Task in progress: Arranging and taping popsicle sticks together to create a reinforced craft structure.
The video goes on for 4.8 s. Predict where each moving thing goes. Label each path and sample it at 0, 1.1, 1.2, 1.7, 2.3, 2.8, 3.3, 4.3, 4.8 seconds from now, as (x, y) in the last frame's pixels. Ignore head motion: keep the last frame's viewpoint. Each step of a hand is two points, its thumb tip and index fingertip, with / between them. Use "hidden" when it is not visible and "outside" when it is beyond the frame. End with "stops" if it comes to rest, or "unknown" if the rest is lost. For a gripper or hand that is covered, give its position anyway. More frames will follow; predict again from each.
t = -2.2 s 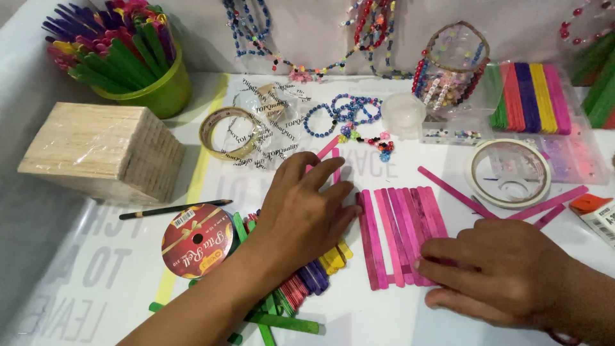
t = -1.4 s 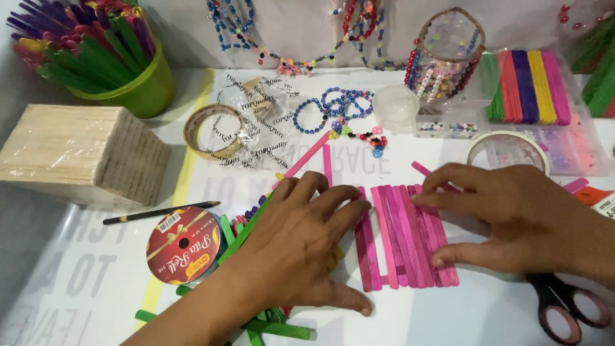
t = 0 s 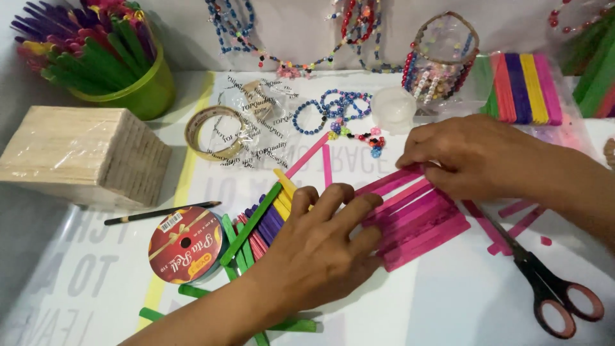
pink popsicle stick panel: (408, 217) (377, 227) (375, 231) (356, 248) (360, 247) (358, 247) (362, 249) stops
left hand: (385, 249)/(367, 233) (334, 242)/(336, 237) (326, 239)/(319, 236) (350, 243)/(334, 222) (350, 277)/(354, 234) (351, 263)/(345, 237) (350, 264)/(340, 240) (350, 264)/(339, 240) (347, 267)/(350, 240)
right hand: (425, 166)/(399, 165) (362, 181)/(338, 171) (359, 181)/(342, 176) (389, 202)/(379, 186) (383, 271)/(373, 253) (377, 256)/(381, 248) (368, 241)/(360, 197) (373, 255)/(357, 206) (370, 254)/(356, 202)

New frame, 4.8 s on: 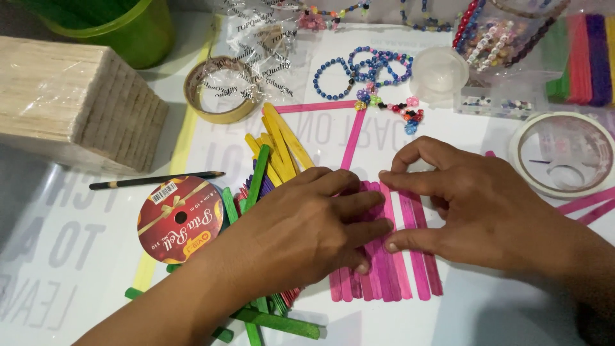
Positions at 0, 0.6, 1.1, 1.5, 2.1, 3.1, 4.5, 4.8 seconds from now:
pink popsicle stick: (353, 140) (353, 140) (353, 140) (353, 140) (353, 140) (455, 192) (410, 218) (410, 213)
left hand: (367, 261)/(373, 231) (373, 262)/(382, 232) (400, 296)/(413, 241) (408, 314)/(418, 242) (403, 324)/(412, 240) (398, 338)/(377, 235) (387, 291)/(393, 237) (387, 291)/(393, 237)
right hand: (391, 246)/(380, 187) (402, 198)/(400, 184) (404, 188)/(397, 180) (411, 182)/(405, 183) (406, 119)/(391, 108) (453, 204)/(426, 167) (408, 224)/(434, 224) (409, 222)/(416, 218)

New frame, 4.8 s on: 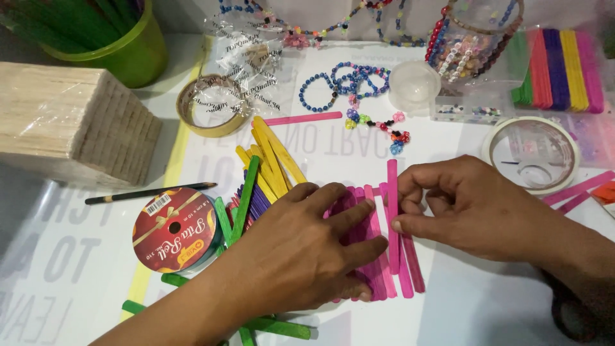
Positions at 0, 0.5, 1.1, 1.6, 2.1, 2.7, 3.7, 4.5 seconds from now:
pink popsicle stick: (393, 217) (391, 221) (388, 224) (385, 230) (385, 231) (385, 241) stops
right hand: (393, 226)/(399, 222) (391, 232)/(417, 228) (393, 235)/(396, 216) (387, 191)/(376, 161) (380, 203)/(371, 182) (383, 208)/(373, 184) (376, 204)/(369, 191) (379, 205)/(368, 189)

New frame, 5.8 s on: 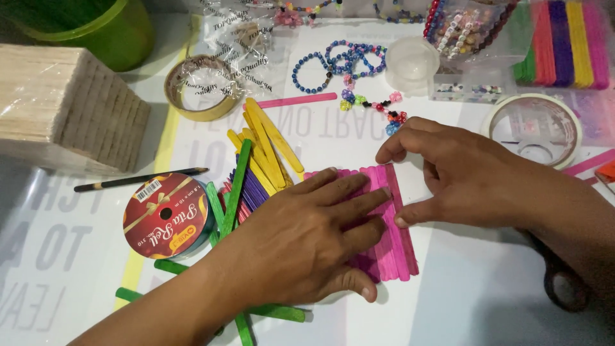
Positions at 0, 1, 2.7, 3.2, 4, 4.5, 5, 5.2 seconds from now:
left hand: (383, 296)/(374, 230) (383, 296)/(407, 241) (375, 319)/(403, 235) (377, 325)/(404, 236) (376, 330)/(407, 237) (375, 333)/(406, 238) (373, 323)/(404, 237) (375, 318)/(411, 241)
right hand: (401, 221)/(386, 169) (402, 226)/(422, 183) (609, 101)/(591, 81) (577, 128)/(572, 112) (601, 181)/(596, 173) (478, 192)/(461, 179) (395, 194)/(390, 187) (396, 208)/(393, 189)

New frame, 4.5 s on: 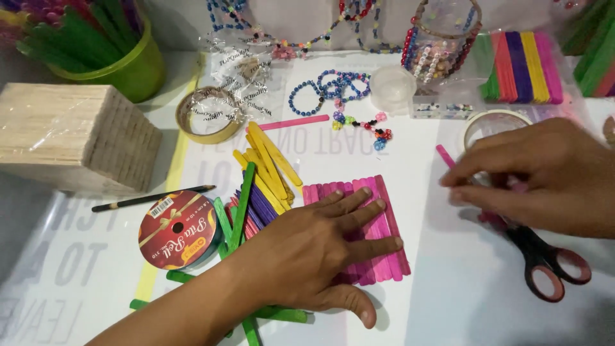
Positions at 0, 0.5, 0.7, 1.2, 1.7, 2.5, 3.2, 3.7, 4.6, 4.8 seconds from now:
left hand: (372, 323)/(397, 240) (370, 314)/(395, 240) (371, 310)/(402, 241) (374, 318)/(399, 242) (371, 313)/(398, 241) (372, 317)/(396, 236) (329, 181)/(298, 150) (334, 194)/(299, 156) (339, 210)/(309, 163) (337, 214)/(310, 160)
right hand: (459, 196)/(443, 185) (386, 202)/(382, 196) (388, 214)/(384, 198) (386, 203)/(382, 196) (380, 189)/(377, 190) (382, 196)/(378, 190) (365, 181)/(372, 180) (355, 184)/(366, 182) (374, 200)/(387, 191) (375, 203)/(391, 196)

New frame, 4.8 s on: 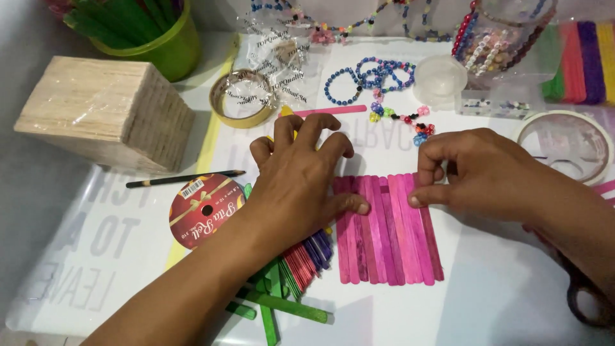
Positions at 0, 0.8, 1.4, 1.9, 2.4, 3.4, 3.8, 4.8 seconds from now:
pink popsicle stick panel: (386, 229) (389, 226) (387, 227) (388, 250) (390, 267) (394, 170) (400, 199) (397, 201)
left hand: (368, 210)/(344, 151) (384, 257)/(354, 218) (374, 233)/(349, 170) (377, 242)/(344, 189) (375, 277)/(352, 206) (381, 182)/(378, 184) (379, 288)/(353, 223) (407, 308)/(374, 258)
right hand: (409, 201)/(427, 195) (417, 188)/(411, 178) (417, 190)/(408, 169) (402, 212)/(406, 197) (411, 261)/(407, 213) (438, 207)/(439, 204) (423, 264)/(434, 247) (434, 253)/(431, 247)

